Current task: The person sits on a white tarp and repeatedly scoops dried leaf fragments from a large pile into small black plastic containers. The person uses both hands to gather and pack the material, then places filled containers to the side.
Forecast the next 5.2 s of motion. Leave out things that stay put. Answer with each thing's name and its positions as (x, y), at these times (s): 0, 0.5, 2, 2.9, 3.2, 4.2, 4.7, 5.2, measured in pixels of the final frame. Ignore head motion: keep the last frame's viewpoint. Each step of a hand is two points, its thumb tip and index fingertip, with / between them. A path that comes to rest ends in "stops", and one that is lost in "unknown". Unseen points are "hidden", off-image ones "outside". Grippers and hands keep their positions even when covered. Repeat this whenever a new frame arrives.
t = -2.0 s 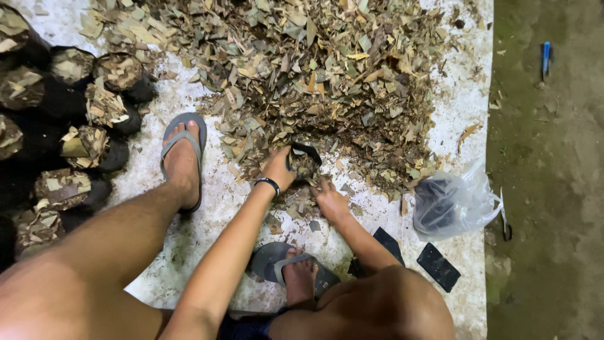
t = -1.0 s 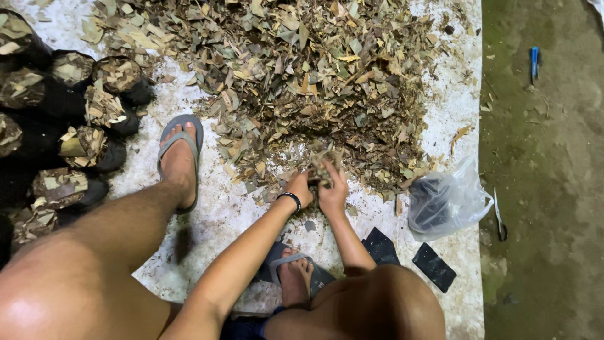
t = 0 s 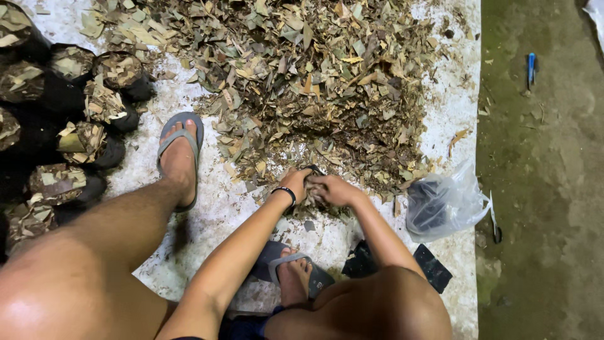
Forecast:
small black plastic planting bag: (312, 183) (306, 178) (300, 180) (296, 179) (301, 179) (300, 182) (309, 187) (314, 187)
left hand: (303, 192)/(311, 171) (300, 191)/(308, 174) (292, 175)/(287, 172) (288, 184)/(279, 180) (289, 179)/(286, 177) (292, 182)/(286, 168) (302, 184)/(286, 187) (323, 196)/(325, 189)
right hand: (314, 193)/(307, 181) (308, 187)/(309, 186) (316, 186)/(309, 171) (304, 188)/(299, 182) (315, 195)/(305, 186) (314, 201)/(299, 190) (326, 185)/(327, 177) (333, 194)/(330, 193)

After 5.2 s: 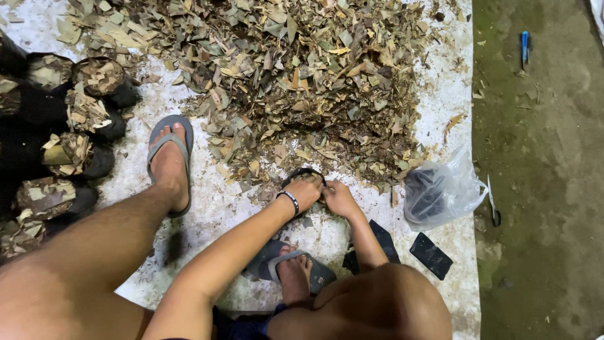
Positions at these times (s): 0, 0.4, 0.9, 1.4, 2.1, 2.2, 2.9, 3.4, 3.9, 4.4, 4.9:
small black plastic planting bag: (306, 183) (305, 180) (306, 187) (296, 185) (292, 189) (291, 187) (284, 192) (280, 193) (284, 187) stops
left hand: (315, 192)/(318, 185) (319, 190)/(312, 190) (304, 172)/(309, 166) (283, 174)/(281, 170) (280, 170)/(276, 168) (283, 173)/(270, 173) (280, 187)/(272, 182) (275, 182)/(273, 177) (271, 179)/(273, 178) (279, 185)/(269, 175) (272, 189)/(270, 186)
right hand: (325, 190)/(323, 188) (323, 186)/(319, 182) (328, 182)/(330, 169) (295, 202)/(286, 179) (283, 208)/(285, 183) (289, 197)/(289, 179) (284, 228)/(284, 196) (283, 204)/(286, 181) (274, 223)/(275, 188) (274, 212)/(280, 185) (282, 226)/(279, 195)

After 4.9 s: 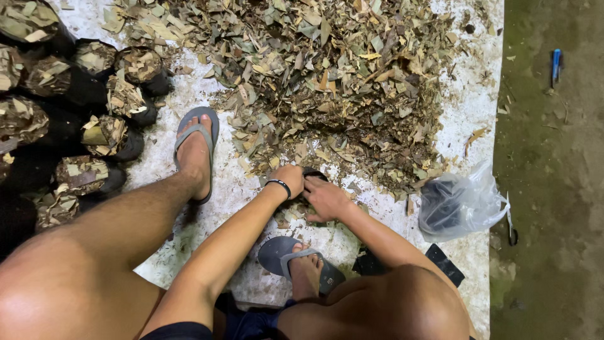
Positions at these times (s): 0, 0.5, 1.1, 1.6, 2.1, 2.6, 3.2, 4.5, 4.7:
small black plastic planting bag: (311, 181) (310, 180) (312, 183) (309, 183) (319, 195) (319, 192) (320, 200) (318, 182) (320, 183)
left hand: (298, 183)/(296, 180) (304, 175)/(301, 158) (305, 167)/(316, 162) (304, 172)/(303, 160) (313, 191)/(302, 185) (307, 181)/(310, 179) (315, 189)/(305, 182) (305, 170)/(306, 159) (312, 173)/(314, 160)
right hand: (307, 220)/(306, 189) (303, 208)/(303, 192) (287, 207)/(305, 181) (324, 204)/(330, 186) (340, 191)/(341, 179) (307, 225)/(315, 194) (344, 203)/(346, 188) (349, 169)/(350, 147) (351, 184)/(343, 162)

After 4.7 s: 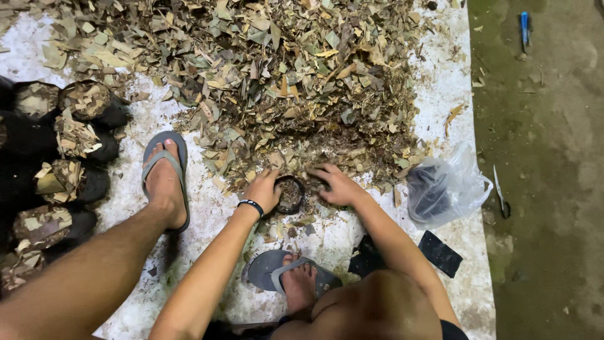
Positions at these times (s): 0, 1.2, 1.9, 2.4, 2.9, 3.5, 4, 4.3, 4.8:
right hand: (322, 190)/(312, 167) (323, 187)/(325, 149) (314, 196)/(302, 154) (323, 187)/(300, 175) (327, 164)/(338, 148) (298, 209)/(283, 176) (293, 199)/(291, 196) (295, 212)/(279, 193) (300, 208)/(297, 187)

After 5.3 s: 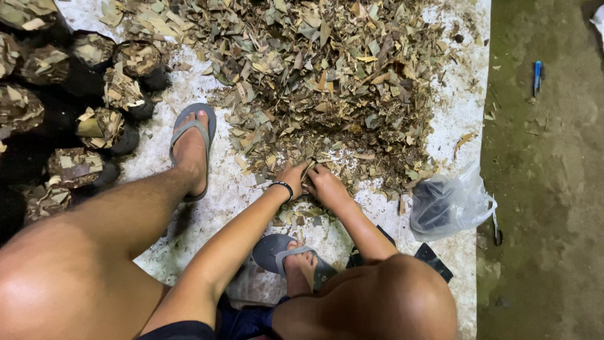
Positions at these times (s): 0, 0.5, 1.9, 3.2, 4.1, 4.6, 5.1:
small black plastic planting bag: (308, 181) (307, 185) (312, 184) (314, 196) (314, 195) (313, 198) (307, 178)
left hand: (301, 191)/(309, 159) (303, 195)/(307, 162) (301, 185)/(299, 183) (313, 179)/(312, 172) (314, 186)/(319, 178) (314, 183)/(321, 173) (292, 164)/(295, 158)
right hand: (310, 188)/(310, 173) (315, 188)/(310, 174) (310, 214)/(303, 190) (338, 159)/(336, 149) (336, 197)/(320, 167) (336, 208)/(322, 181) (340, 204)/(327, 189)

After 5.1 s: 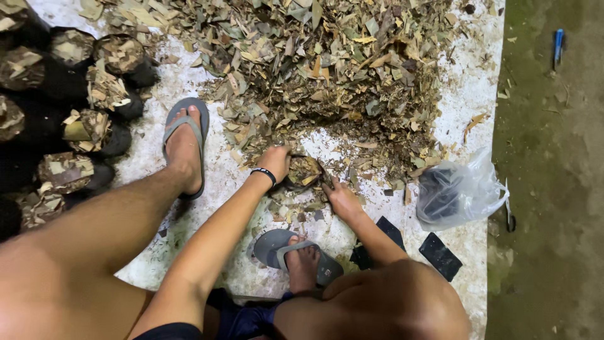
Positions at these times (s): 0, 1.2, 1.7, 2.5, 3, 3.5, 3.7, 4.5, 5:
small black plastic planting bag: (303, 173) (287, 178) (292, 174) (297, 178) (299, 173) (302, 178) (299, 182) (304, 184) (305, 185)
left hand: (287, 158)/(290, 152) (280, 168)/(280, 165) (281, 168)/(281, 167) (289, 169)/(280, 171) (289, 170)/(280, 174) (294, 173)/(283, 173) (294, 171)/(282, 178) (307, 168)/(307, 163) (304, 167)/(309, 164)
right hand: (339, 198)/(325, 183) (303, 194)/(281, 164) (303, 181)/(288, 169) (312, 189)/(309, 178) (322, 199)/(318, 194) (322, 180)/(325, 167) (316, 177)/(319, 160) (290, 215)/(301, 182) (288, 207)/(302, 175)

